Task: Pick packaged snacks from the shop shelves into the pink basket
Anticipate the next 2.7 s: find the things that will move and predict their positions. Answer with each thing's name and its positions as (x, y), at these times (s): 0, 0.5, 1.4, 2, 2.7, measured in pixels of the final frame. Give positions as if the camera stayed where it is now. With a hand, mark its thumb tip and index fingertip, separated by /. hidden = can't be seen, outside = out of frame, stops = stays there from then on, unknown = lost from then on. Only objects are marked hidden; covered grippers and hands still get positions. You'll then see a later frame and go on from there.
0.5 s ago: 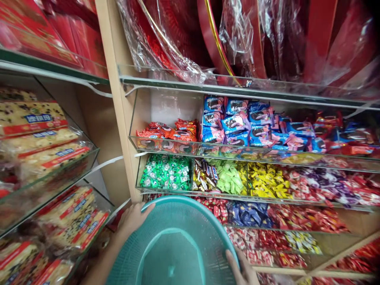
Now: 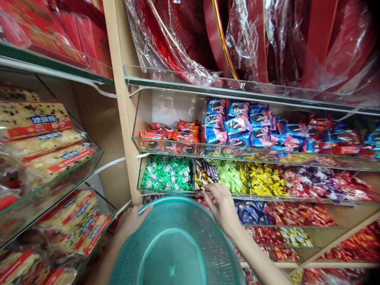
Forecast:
teal plastic basket: (173, 253) (181, 255) (196, 258) (214, 262) (222, 270)
right hand: (203, 193)/(201, 189) (190, 186)/(190, 187) (242, 189)/(242, 190) (244, 188)/(242, 190) (217, 230)/(221, 237)

